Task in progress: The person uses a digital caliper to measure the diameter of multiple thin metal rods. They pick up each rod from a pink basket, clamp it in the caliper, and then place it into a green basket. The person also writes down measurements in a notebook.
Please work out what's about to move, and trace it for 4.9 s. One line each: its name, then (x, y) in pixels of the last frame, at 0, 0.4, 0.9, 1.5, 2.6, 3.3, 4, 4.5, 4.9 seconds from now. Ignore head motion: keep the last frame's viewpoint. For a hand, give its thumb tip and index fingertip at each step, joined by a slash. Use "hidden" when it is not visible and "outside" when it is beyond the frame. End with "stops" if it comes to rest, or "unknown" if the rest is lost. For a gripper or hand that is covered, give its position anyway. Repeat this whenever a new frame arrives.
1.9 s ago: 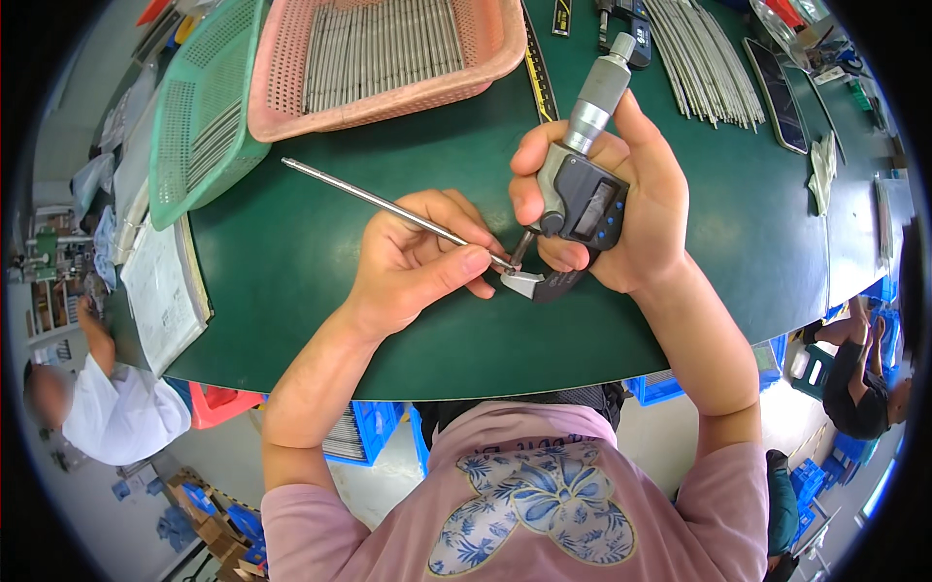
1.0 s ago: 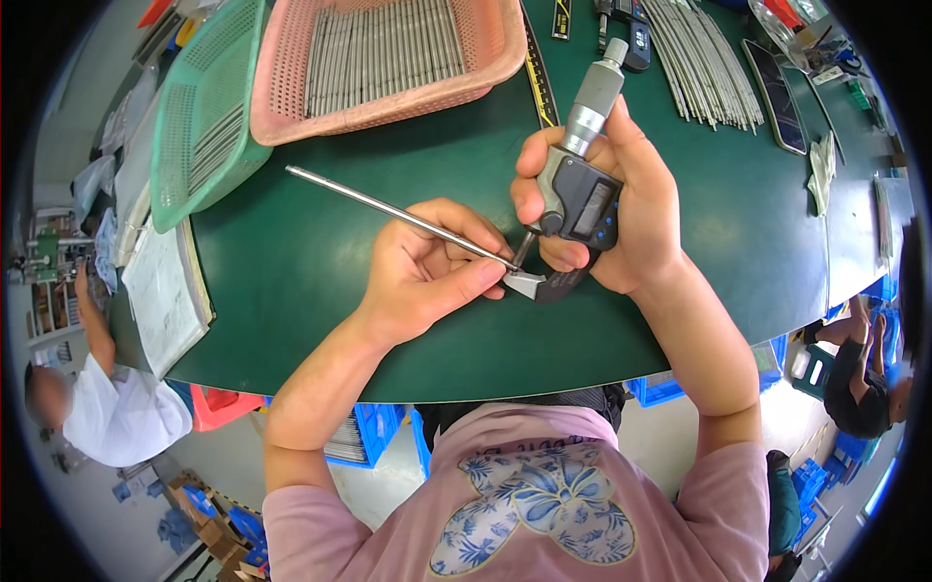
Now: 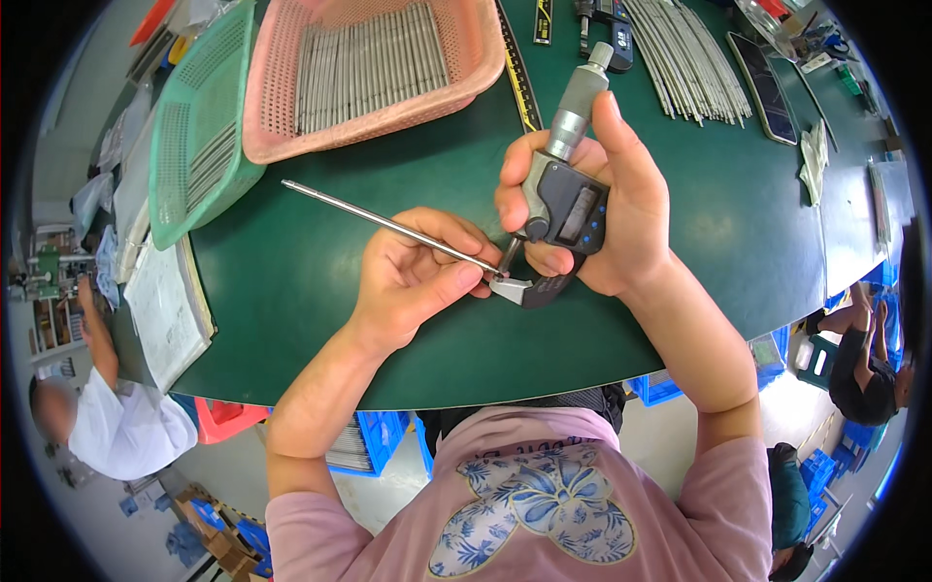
thin metal rod: (392, 226) (385, 234) (389, 233) (368, 208) (400, 303) (361, 206) (391, 251) (393, 258) (395, 262)
left hand: (472, 270)/(472, 240) (478, 269)/(461, 253) (481, 272)/(467, 256) (467, 235)/(457, 229) (389, 323)/(388, 295) (435, 189)/(440, 193) (466, 260)/(463, 263) (471, 273)/(465, 270) (479, 299)/(476, 276)
right hand: (615, 93)/(516, 181) (619, 95)/(513, 179) (620, 95)/(518, 188) (611, 103)/(531, 166) (568, 138)/(523, 153) (610, 98)/(510, 151) (593, 107)/(517, 174) (601, 101)/(514, 182) (597, 100)/(502, 189)

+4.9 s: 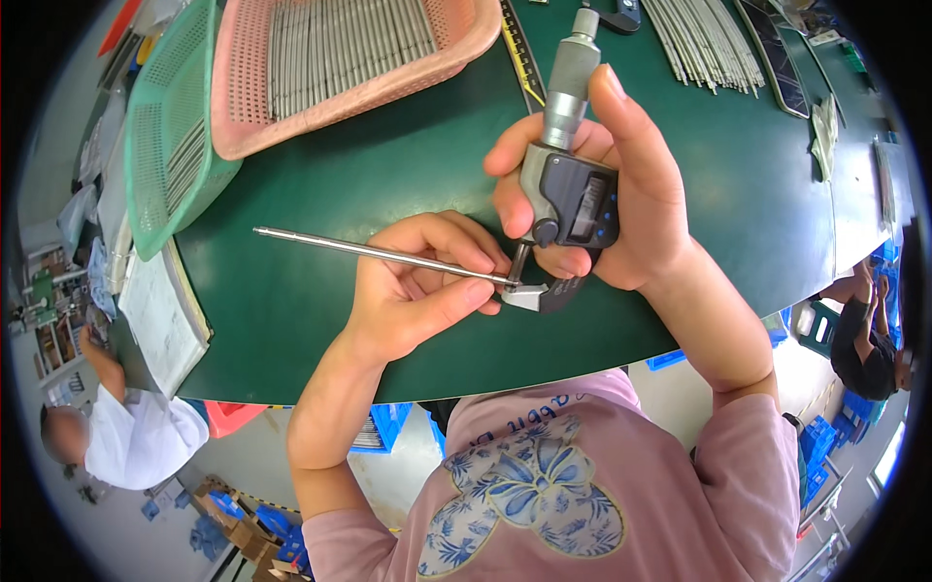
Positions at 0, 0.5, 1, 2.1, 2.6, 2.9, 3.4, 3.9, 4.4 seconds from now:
thin metal rod: (387, 255) (383, 254) (383, 250) (382, 251) (374, 254) (376, 255) (375, 253) (380, 248) (370, 228)
left hand: (483, 288)/(478, 265) (484, 285)/(468, 267) (483, 293)/(476, 265) (477, 294)/(476, 253) (481, 289)/(470, 267) (483, 292)/(475, 260) (481, 294)/(468, 270) (484, 289)/(473, 256) (461, 245)/(467, 239)
right hand: (612, 65)/(504, 168) (610, 71)/(509, 170) (611, 69)/(506, 172) (612, 72)/(518, 184) (609, 78)/(511, 173) (615, 76)/(517, 186) (612, 79)/(512, 184) (617, 75)/(517, 183) (597, 89)/(524, 149)

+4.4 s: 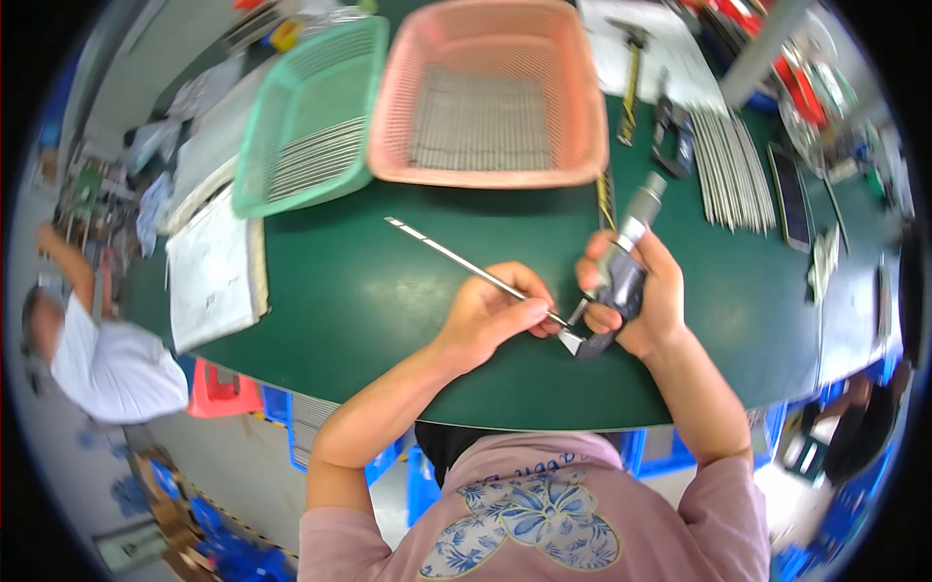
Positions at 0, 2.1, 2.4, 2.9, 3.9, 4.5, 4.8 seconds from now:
digital micrometer: (619, 276) (637, 242) hidden hidden hidden hidden hidden
thin metal rod: (478, 271) (190, 220) (186, 237) (187, 242) (193, 238) stops
left hand: (542, 302)/(543, 301) (154, 212)/(157, 210) (159, 255)/(161, 252) (163, 265)/(164, 262) (164, 257)/(164, 254) stops
right hand: (652, 217)/(598, 248) (652, 220)/(613, 258) (652, 201)/(613, 234) (638, 197)/(607, 232) (648, 197)/(610, 226) (631, 202)/(590, 242) (628, 199)/(585, 233)

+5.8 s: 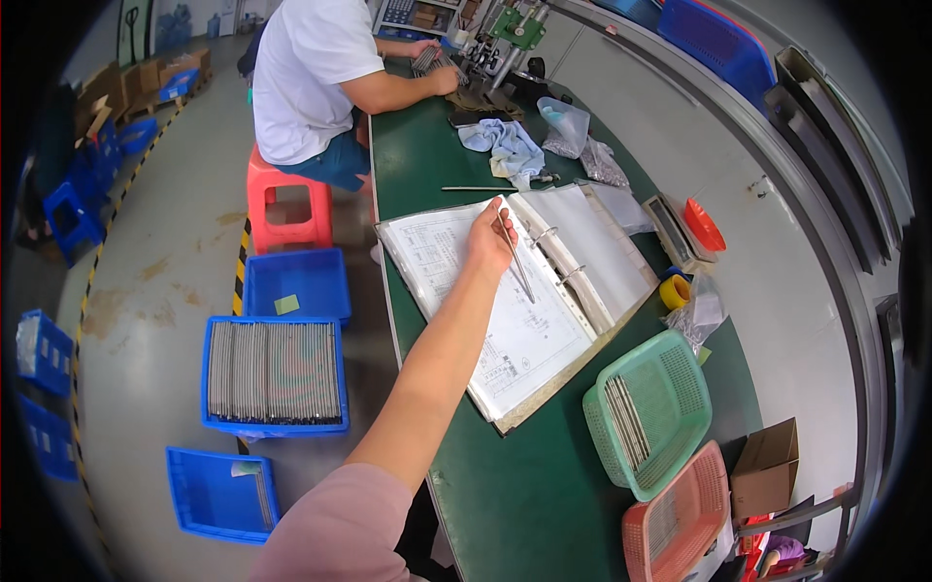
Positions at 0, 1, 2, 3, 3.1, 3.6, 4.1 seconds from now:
digital micrometer: hidden hidden outside outside outside outside (611, 558)
thin metal rod: (514, 255) (576, 524) (574, 514) (568, 566) (570, 562) (571, 558) (593, 487)
left hand: (495, 206)/(497, 198) (579, 577)/(582, 571) (589, 564)/(596, 565) outside outside outside (625, 537)/(621, 530)
right hand: outside outside outside outside outside outside (629, 540)/(630, 535)

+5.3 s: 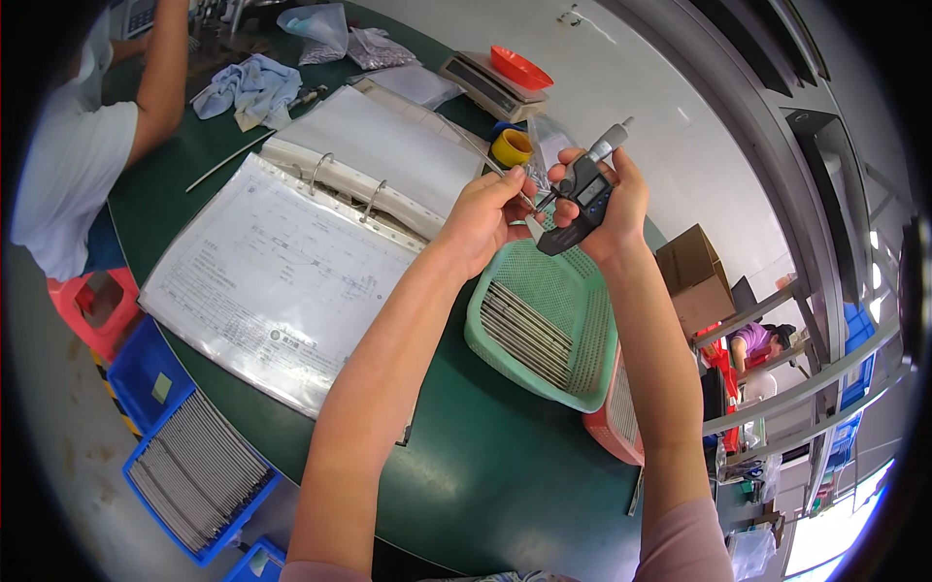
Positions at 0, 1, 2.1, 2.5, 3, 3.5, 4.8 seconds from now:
digital micrometer: (584, 189) (577, 194) (585, 205) (581, 202) (585, 206) (609, 260) (592, 532)
thin metal rod: (497, 170) (487, 172) (492, 180) (488, 178) (490, 177) (499, 186) (550, 301)
left hand: (516, 167)/(527, 190) (515, 177)/(524, 199) (529, 200)/(533, 209) (525, 198)/(532, 207) (523, 204)/(531, 207) (544, 231)/(548, 229) (593, 326)/(572, 301)
right hand: (619, 152)/(565, 152) (622, 151)/(564, 164) (623, 169)/(571, 174) (624, 158)/(571, 173) (627, 162)/(574, 177) (645, 222)/(606, 227) (618, 511)/(581, 534)

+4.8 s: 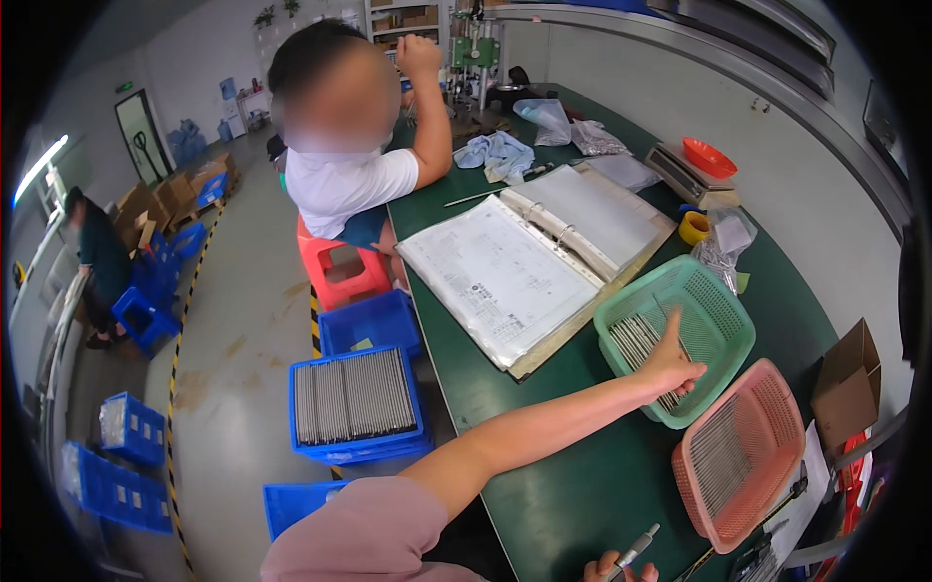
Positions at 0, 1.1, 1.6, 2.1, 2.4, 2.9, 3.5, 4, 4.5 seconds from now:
digital micrometer: (615, 573) (611, 576) (615, 575) (609, 574) (591, 580) outside outside stops
thin metal rod: (674, 335) (676, 342) (680, 341) hidden hidden hidden (614, 330) hidden hidden
left hand: (704, 363)/(696, 343) (706, 358)/(704, 353) (699, 355)/(705, 344) (668, 384)/(668, 382) (662, 375)/(655, 371) (655, 351)/(647, 346) (611, 325)/(618, 322) (698, 358)/(709, 360) outside
right hand: (652, 567)/(604, 568) (648, 567)/(603, 560) (653, 564)/(606, 559) (642, 571)/(594, 567) outside/(567, 571) outside outside outside outside

